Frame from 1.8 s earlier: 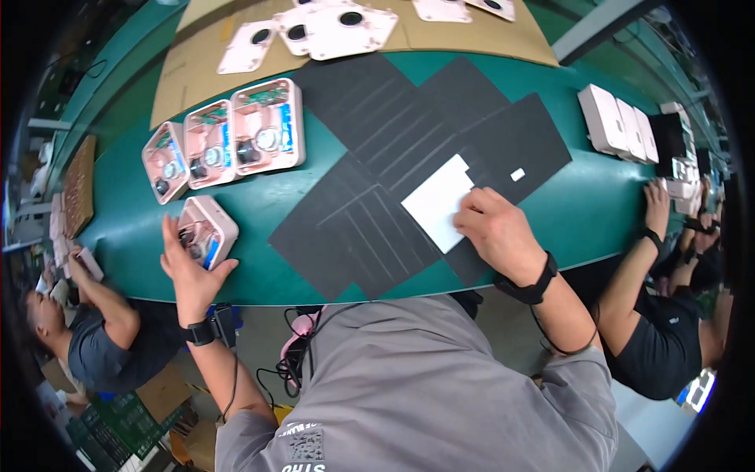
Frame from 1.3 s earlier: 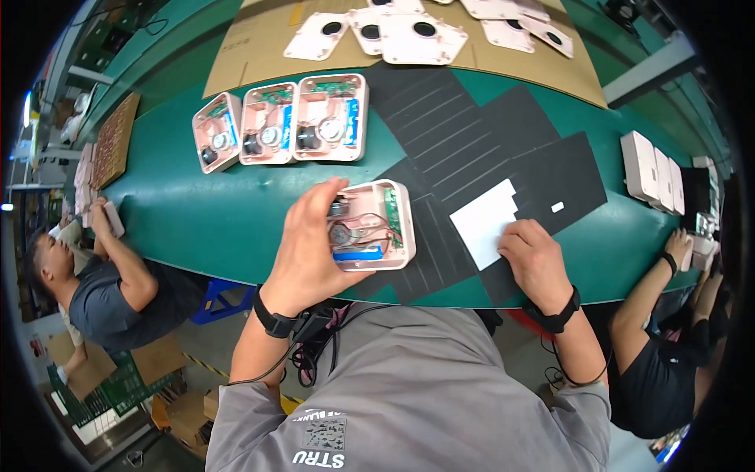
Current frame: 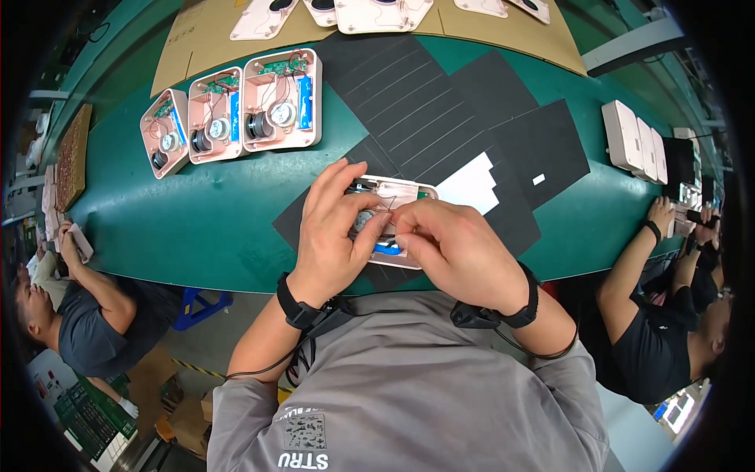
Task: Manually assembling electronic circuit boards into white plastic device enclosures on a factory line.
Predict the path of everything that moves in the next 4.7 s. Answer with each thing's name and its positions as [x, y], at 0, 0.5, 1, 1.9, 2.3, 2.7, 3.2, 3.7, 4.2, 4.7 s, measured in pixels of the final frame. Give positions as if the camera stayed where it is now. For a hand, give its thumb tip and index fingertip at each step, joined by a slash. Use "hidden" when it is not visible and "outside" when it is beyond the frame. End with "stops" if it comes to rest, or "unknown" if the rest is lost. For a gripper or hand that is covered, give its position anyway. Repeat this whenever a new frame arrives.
small black tape strip: [424, 225] [395, 215] [401, 208] [416, 191] [456, 212] [436, 218] [398, 234] [406, 233] [400, 230] [395, 227]
left hand: [380, 219]/[374, 203] [386, 225]/[380, 208] [386, 229]/[383, 218] [393, 230]/[376, 233] [387, 236]/[375, 229] [383, 236]/[376, 231] [386, 249]/[380, 244] [388, 245]/[383, 242] stops
right hand: [409, 236]/[410, 234] [403, 206]/[403, 213] [410, 197]/[410, 201] [426, 190]/[426, 194] [463, 208]/[457, 214] [449, 214]/[449, 212] [413, 222]/[410, 218] [417, 224]/[411, 218] [404, 228]/[402, 221] [407, 228]/[406, 217]

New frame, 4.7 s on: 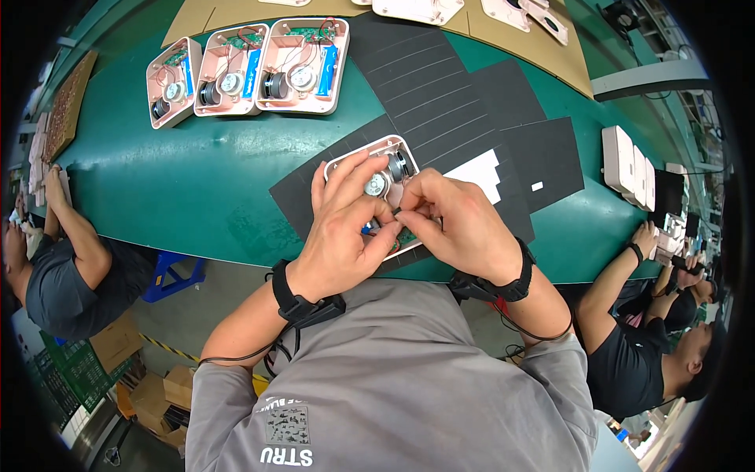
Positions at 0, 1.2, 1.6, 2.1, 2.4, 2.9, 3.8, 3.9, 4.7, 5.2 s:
left hand: [388, 227]/[380, 225] [388, 223]/[384, 219] [386, 224]/[384, 221] [395, 228]/[388, 223] [395, 232]/[391, 224] [390, 232]/[387, 226] [384, 227]/[386, 218] [383, 228]/[385, 221] [380, 224]/[380, 220] [370, 234]/[368, 187]
right hand: [409, 214]/[411, 203] [410, 214]/[408, 204] [413, 219]/[408, 213] [416, 219]/[411, 214] [414, 219]/[411, 213] [413, 224]/[412, 219] [409, 226]/[407, 216] [411, 226]/[407, 217] [436, 210]/[432, 200] [437, 173]/[440, 157]

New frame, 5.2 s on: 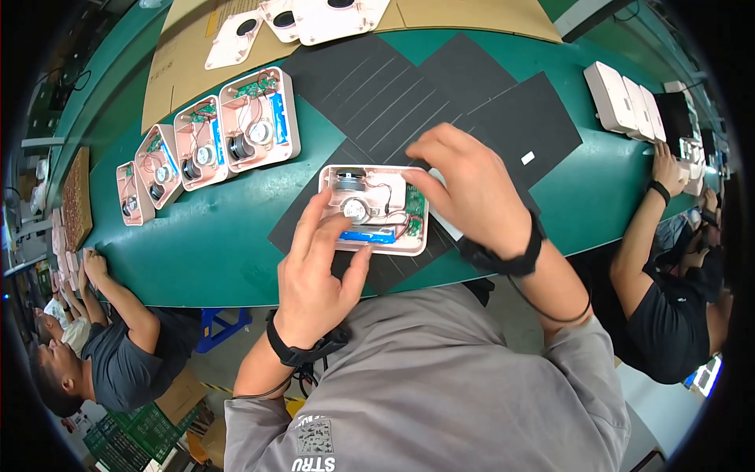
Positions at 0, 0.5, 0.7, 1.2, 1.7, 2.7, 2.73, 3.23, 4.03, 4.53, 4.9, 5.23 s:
pale pink enclosure with electronics: [374, 209] [374, 218] [375, 218] [389, 218] [384, 216] [372, 214] [372, 214] [372, 214] [374, 191] [376, 205] [381, 214] [384, 212]
pale pink vented cover plate: [341, 14] [341, 14] [341, 14] [341, 14] [341, 14] [362, 55] [369, 85] [372, 208] [372, 218] [383, 236] [398, 251] [393, 251]
left hand: [364, 256]/[346, 215] [379, 286]/[357, 218] [357, 257]/[342, 206] [389, 223]/[389, 208] [393, 221]/[393, 212] [346, 200]/[303, 162] [340, 200]/[296, 160] [336, 259]/[333, 253] [333, 228]/[334, 244] [339, 245]/[341, 254] [349, 204]/[345, 194] [352, 206]/[349, 198]
right hand: [411, 180]/[411, 163] [394, 220]/[392, 205] [396, 221]/[396, 208] [437, 235]/[431, 216] [417, 228]/[412, 217] [424, 69]/[412, 48] [427, 92]/[414, 66] [447, 183]/[428, 162] [431, 213]/[429, 184] [445, 222]/[443, 206] [460, 218]/[448, 205] [453, 218]/[441, 209]

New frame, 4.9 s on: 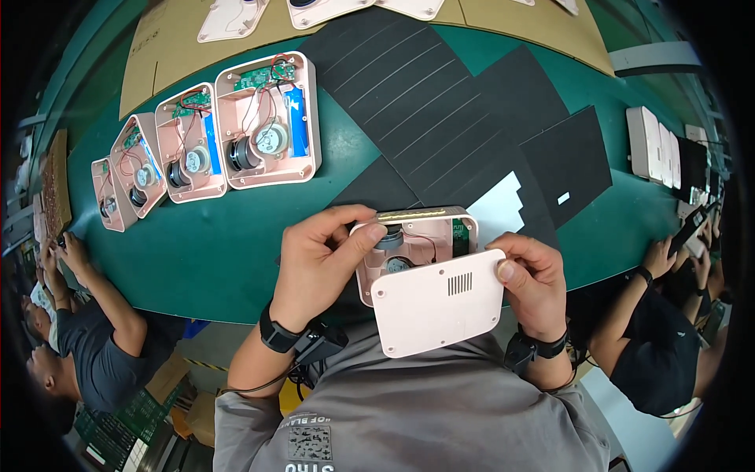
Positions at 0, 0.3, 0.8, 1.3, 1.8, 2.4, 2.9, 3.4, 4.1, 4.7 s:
pale pink enclosure with electronics: [415, 250] [418, 246] [419, 241] [417, 231] [412, 220] [415, 213] [430, 234] [428, 249] [617, 135] [624, 146]
pale pink enclosure with electronics: [267, 120] [267, 120] [267, 120] [267, 120] [267, 120] [267, 120] [267, 120] [267, 120] [266, 114] [369, 187]
pale pink vented cover plate: [438, 304] [432, 302] [429, 292] [422, 274] [417, 255] [420, 253] [433, 264] [427, 267] [630, 134] [638, 145]
left hand: [374, 227]/[368, 212] [377, 230]/[372, 216] [376, 231]/[372, 219] [363, 278]/[358, 289] [362, 263]/[356, 280] [363, 255]/[350, 258] [422, 312]/[438, 243] [403, 293]/[418, 231] [316, 156]/[286, 145] [341, 246]/[331, 249]
right hand: [498, 265]/[485, 245] [490, 263]/[475, 245] [488, 262]/[477, 241] [480, 263]/[478, 238] [471, 256]/[473, 228] [467, 242]/[475, 202] [446, 259]/[459, 247] [420, 247]/[441, 250] [629, 162]/[603, 165] [498, 243]/[500, 239]

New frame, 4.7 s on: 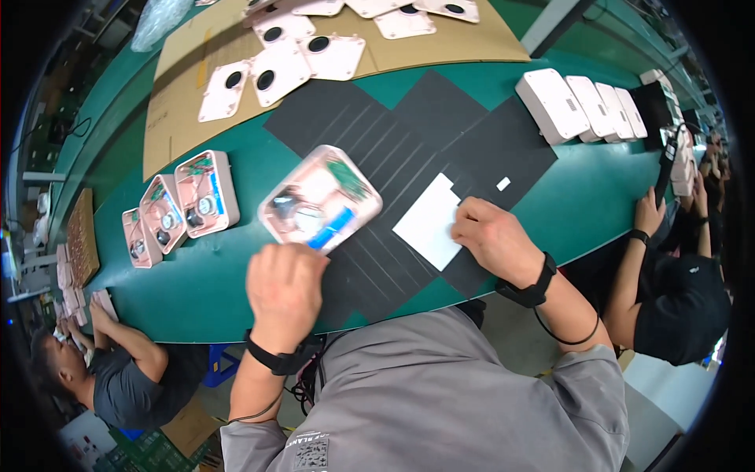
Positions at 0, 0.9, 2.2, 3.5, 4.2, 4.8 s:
pale pink enclosure with electronics: [320, 204] [366, 243] [355, 261] [356, 250] [358, 249] [365, 246]
left hand: [312, 256]/[302, 257] [366, 259]/[361, 237] [371, 283]/[367, 278] [385, 269]/[377, 272] [387, 268]/[379, 267] [393, 266]/[386, 265]
right hand: [458, 240]/[456, 235] [468, 225]/[469, 224] [385, 276]/[381, 270] [390, 261]/[387, 258] [393, 256]/[389, 253] [402, 255]/[397, 251]

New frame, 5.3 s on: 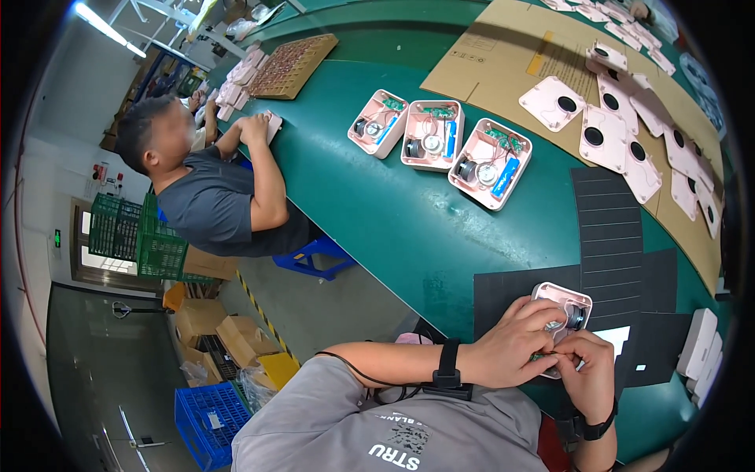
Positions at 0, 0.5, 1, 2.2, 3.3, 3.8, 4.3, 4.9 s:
pale pink enclosure with electronics: [558, 328] [559, 330] [560, 329] [543, 328] [542, 329] [541, 327] [547, 325] [563, 313]
left hand: [544, 360]/[544, 353] [543, 359]/[542, 351] [543, 357]/[543, 348] [528, 346]/[539, 339] [529, 345]/[537, 342] [528, 344]/[534, 342] [527, 340]/[535, 336] [539, 328]/[586, 271]
right hand: [558, 356]/[559, 351] [559, 358]/[558, 352] [558, 359]/[558, 351] [549, 355]/[551, 347] [549, 357]/[551, 349] [549, 355]/[550, 349] [567, 352]/[571, 343] [591, 303]/[595, 297]

